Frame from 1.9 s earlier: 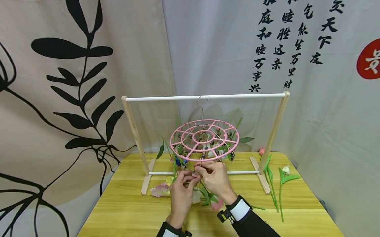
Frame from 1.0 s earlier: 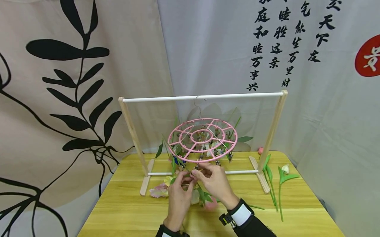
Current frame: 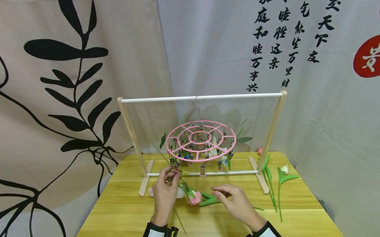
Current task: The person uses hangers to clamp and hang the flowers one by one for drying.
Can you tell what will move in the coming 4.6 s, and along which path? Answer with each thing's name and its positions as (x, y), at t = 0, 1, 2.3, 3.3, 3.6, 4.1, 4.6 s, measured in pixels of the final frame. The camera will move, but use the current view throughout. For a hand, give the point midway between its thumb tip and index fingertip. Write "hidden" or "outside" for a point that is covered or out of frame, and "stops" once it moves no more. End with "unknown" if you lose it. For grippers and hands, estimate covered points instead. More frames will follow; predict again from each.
white tulip with green leaves: (212, 200) (216, 200) (210, 202) (201, 196) (196, 191) (189, 188) (188, 185)
left hand: (175, 170) (166, 169) (210, 206) (203, 197) (198, 193) (190, 188) (190, 186)
right hand: (210, 191) (235, 204) (226, 199) (232, 170) (218, 173) (194, 170) (187, 169)

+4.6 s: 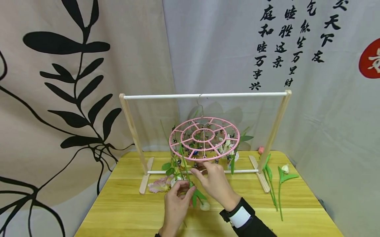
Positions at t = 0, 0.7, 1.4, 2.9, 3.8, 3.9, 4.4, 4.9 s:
white tulip with green leaves: (191, 184) (197, 183) (203, 184) (212, 183) (210, 181) (209, 181) (198, 177) (191, 177)
left hand: (192, 185) (195, 183) (197, 183) (201, 182) (196, 180) (194, 179) (186, 176) (179, 174)
right hand: (189, 168) (193, 167) (196, 169) (198, 170) (196, 170) (196, 171) (201, 184) (198, 200)

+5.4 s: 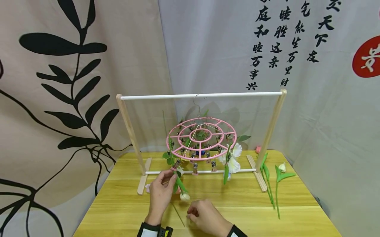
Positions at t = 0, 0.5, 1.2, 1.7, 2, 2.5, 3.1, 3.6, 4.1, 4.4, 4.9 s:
white tulip with green leaves: (177, 176) (202, 180) stops
pale pink iris with thin stem: (148, 188) (151, 186) (150, 191) (152, 199) (154, 201) (172, 206) (173, 212) (178, 216) (185, 218) (188, 218) (193, 215)
left hand: (173, 173) (173, 185) (178, 203) (177, 199) (179, 199) (180, 197) (181, 196) (182, 196) (185, 196) (187, 195) (192, 192)
right hand: (184, 217) (182, 222) (188, 211) (197, 199) (200, 196) (219, 164) (217, 160) (217, 161) (213, 166) (209, 168) (203, 172)

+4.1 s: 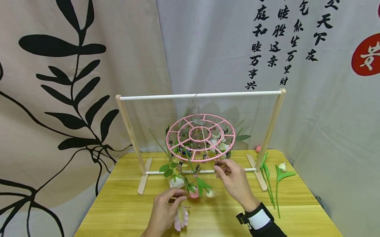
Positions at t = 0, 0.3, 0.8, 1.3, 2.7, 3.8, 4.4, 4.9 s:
pale pink iris with thin stem: (181, 217) (184, 216) (188, 213) (191, 209) (192, 207) (180, 199) (172, 195) (179, 187)
left hand: (184, 196) (186, 195) (191, 191) (193, 186) (195, 182) (179, 176) (171, 172) (171, 173)
right hand: (212, 166) (208, 168) (202, 172) (197, 175) (192, 175) (192, 182) (212, 190) (250, 183)

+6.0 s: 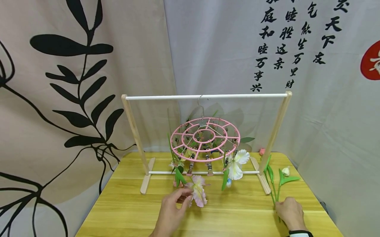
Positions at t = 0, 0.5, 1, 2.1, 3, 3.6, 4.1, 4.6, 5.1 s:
white tulip with green leaves: (281, 184) (280, 185) (279, 181) (244, 185) (239, 202) (233, 201) (222, 201) (217, 198) (210, 199)
left hand: (190, 195) (203, 201) (213, 204) (232, 200) (218, 202) (205, 194) (212, 197) (211, 194) (206, 193)
right hand: (276, 207) (276, 209) (269, 199) (226, 212) (228, 201) (229, 203) (216, 200) (217, 195) (237, 160)

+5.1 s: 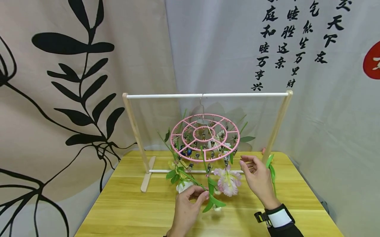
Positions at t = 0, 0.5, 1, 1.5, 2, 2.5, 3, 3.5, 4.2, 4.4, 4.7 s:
white tulip with green leaves: (211, 197) (210, 199) (211, 199) (210, 199) (210, 198) (211, 195) (210, 192) (208, 190) (210, 188) stops
left hand: (207, 192) (206, 194) (206, 194) (205, 193) (207, 191) (206, 186) (203, 180) (201, 179) (202, 177) (203, 178) (204, 180)
right hand: (238, 160) (232, 151) (229, 154) (225, 159) (220, 164) (213, 169) (207, 171) (206, 171) stops

